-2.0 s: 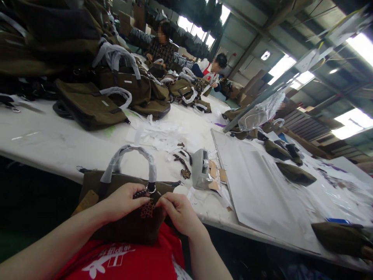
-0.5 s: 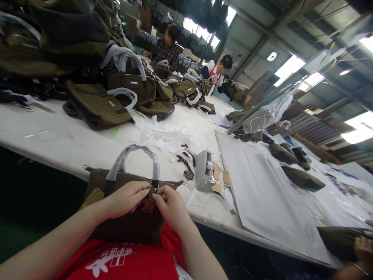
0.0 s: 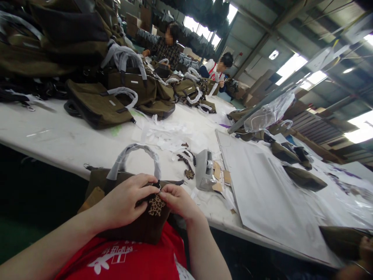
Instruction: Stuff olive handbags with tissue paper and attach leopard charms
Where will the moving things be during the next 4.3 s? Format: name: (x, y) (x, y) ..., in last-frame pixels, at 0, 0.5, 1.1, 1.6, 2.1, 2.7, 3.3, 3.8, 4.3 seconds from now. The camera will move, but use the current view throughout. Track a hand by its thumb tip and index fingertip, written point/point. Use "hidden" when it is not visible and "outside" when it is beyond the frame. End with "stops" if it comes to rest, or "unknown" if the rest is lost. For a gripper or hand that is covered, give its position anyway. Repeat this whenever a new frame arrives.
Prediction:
left hand: (145, 195)/(159, 192) (153, 189)/(154, 190) (149, 197)/(159, 191) (154, 188)/(156, 189) (149, 187)/(148, 190) (147, 192)/(151, 185) (146, 192)/(149, 189) (146, 193)/(149, 191) (150, 187)/(150, 189)
right hand: (159, 194)/(163, 200) (158, 197)/(162, 200) (159, 195)/(164, 198) (160, 195)/(164, 197) (157, 194)/(156, 179) (157, 195)/(155, 197) (157, 197)/(155, 199) (156, 196)/(154, 198) (156, 192)/(154, 194)

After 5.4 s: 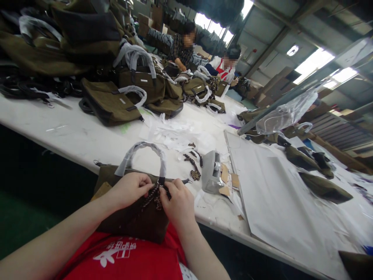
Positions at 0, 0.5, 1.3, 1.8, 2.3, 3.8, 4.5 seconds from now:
leopard-print charm: (157, 201) (159, 200) (164, 200) (163, 209) stops
left hand: (154, 184)/(150, 191) (157, 184)/(159, 189) (158, 177)/(160, 179) (166, 175)/(162, 179) (166, 184)/(161, 187) (168, 191)/(164, 191) (165, 176)/(165, 176)
right hand: (163, 188)/(163, 186) (163, 183)/(163, 186) (164, 180)/(164, 179) (181, 181)/(177, 181) (184, 184)/(182, 183) (169, 192)/(170, 194) (178, 187)/(176, 183)

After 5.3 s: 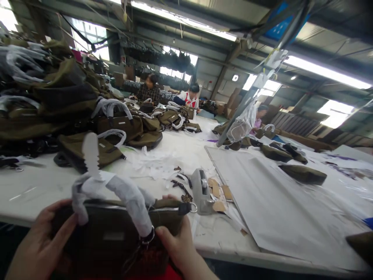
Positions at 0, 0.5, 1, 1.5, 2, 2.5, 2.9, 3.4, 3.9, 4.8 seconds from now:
olive handbag with wrapped handles: (115, 237) (140, 199) (134, 195) stops
leopard-print charm: (149, 258) (149, 258) (161, 215) (164, 214) (164, 220) (165, 219) (163, 214) (158, 207) (153, 201) (153, 206)
white tissue paper sheet: hidden hidden hidden hidden hidden hidden hidden (197, 156) (195, 151) (203, 185)
right hand: (157, 227)/(170, 198) (175, 196)/(178, 191) (164, 213)/(167, 210) (161, 217)/(163, 215) (162, 214)/(159, 224) (160, 223)/(156, 215) (182, 196)/(178, 197) (180, 164)/(179, 162) (199, 153)/(197, 153) (222, 188)/(222, 178)

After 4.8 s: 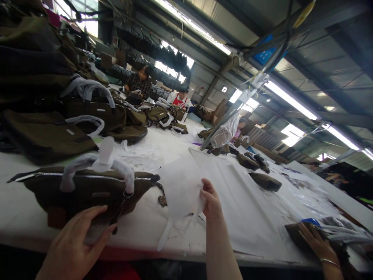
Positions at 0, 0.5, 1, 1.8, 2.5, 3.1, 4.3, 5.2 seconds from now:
leopard-print charm: (119, 213) (119, 213) (119, 213) (119, 213) (119, 210) (112, 218) (126, 210) (118, 210)
white tissue paper sheet: (182, 187) (152, 256) (116, 232) (77, 253) outside (80, 256) (121, 220) (116, 231)
narrow white paper strip: hidden hidden (135, 270) outside hidden hidden hidden hidden
right hand: (200, 191)/(201, 181) (161, 230)/(159, 220) (139, 257)/(141, 239) outside/(164, 267) (119, 211)/(122, 214) (126, 213)/(124, 217) (144, 203)/(145, 209) (130, 206)/(133, 211)

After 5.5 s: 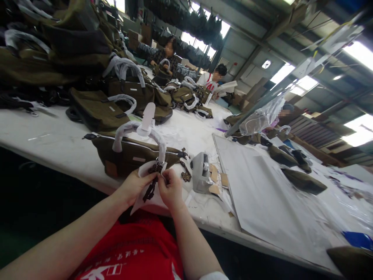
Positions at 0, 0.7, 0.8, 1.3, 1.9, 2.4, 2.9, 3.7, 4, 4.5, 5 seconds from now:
leopard-print charm: (156, 172) (154, 177) (153, 179) (146, 189) hidden hidden hidden hidden hidden hidden hidden
white tissue paper sheet: (147, 189) (151, 186) (149, 187) (147, 189) (149, 193) (144, 192) (143, 197) (140, 196) (140, 195) (142, 192) (141, 192)
left hand: (159, 172)/(158, 166) (159, 171)/(158, 165) (158, 171)/(158, 166) (157, 175)/(157, 169) (157, 178)/(158, 170) (152, 172)/(157, 172) (149, 180)/(151, 179) (154, 177)/(154, 181) (155, 177)/(154, 179) stops
right hand: (160, 177)/(161, 180) (162, 171)/(165, 171) (162, 172)/(168, 169) (157, 167)/(159, 174) (159, 165)/(159, 174) (151, 168)/(153, 177) (155, 169)/(155, 179) (155, 168)/(154, 182) (162, 173)/(160, 185) (210, 175)/(209, 181) (214, 187)/(210, 189)

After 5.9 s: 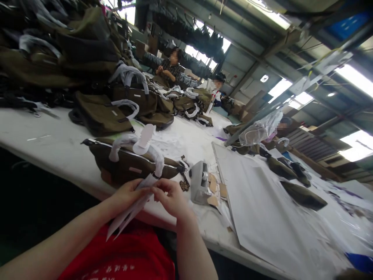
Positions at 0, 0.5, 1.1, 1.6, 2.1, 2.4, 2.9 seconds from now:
white tissue paper sheet: (135, 204) (130, 206) (122, 212) (136, 205) (133, 195) stops
left hand: (152, 187)/(152, 188) (150, 188)/(150, 187) (146, 187)/(148, 196) (139, 188)/(146, 204) (124, 212)/(131, 204) (122, 206)/(130, 190) (117, 213)/(131, 194)
right hand: (153, 188)/(153, 194) (149, 182)/(157, 193) (154, 181)/(153, 194) (151, 197)/(148, 205) (135, 198)/(133, 209) (134, 194)/(132, 205) (136, 193)/(131, 208)

